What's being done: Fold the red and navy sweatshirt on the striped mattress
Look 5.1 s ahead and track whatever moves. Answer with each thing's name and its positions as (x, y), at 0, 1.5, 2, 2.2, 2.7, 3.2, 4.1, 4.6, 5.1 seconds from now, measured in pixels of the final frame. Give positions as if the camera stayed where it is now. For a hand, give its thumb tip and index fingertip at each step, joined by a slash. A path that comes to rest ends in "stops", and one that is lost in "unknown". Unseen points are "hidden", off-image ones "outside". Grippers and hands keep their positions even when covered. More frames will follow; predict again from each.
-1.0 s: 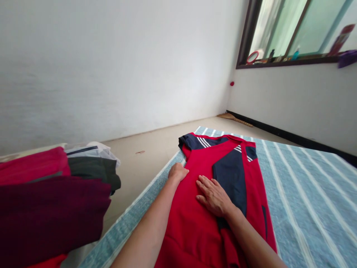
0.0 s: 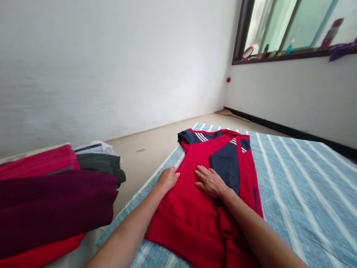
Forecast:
red and navy sweatshirt: (206, 182) (208, 180) (208, 180) (207, 179) (206, 178) (204, 177) (203, 171) stops
left hand: (178, 174)/(176, 176) (172, 191)/(164, 195) (167, 190)/(167, 189) (167, 190)/(166, 189) (183, 189)/(182, 183) (203, 213)/(202, 195) (227, 157)/(217, 150) (232, 155)/(223, 148) (231, 158)/(225, 150)

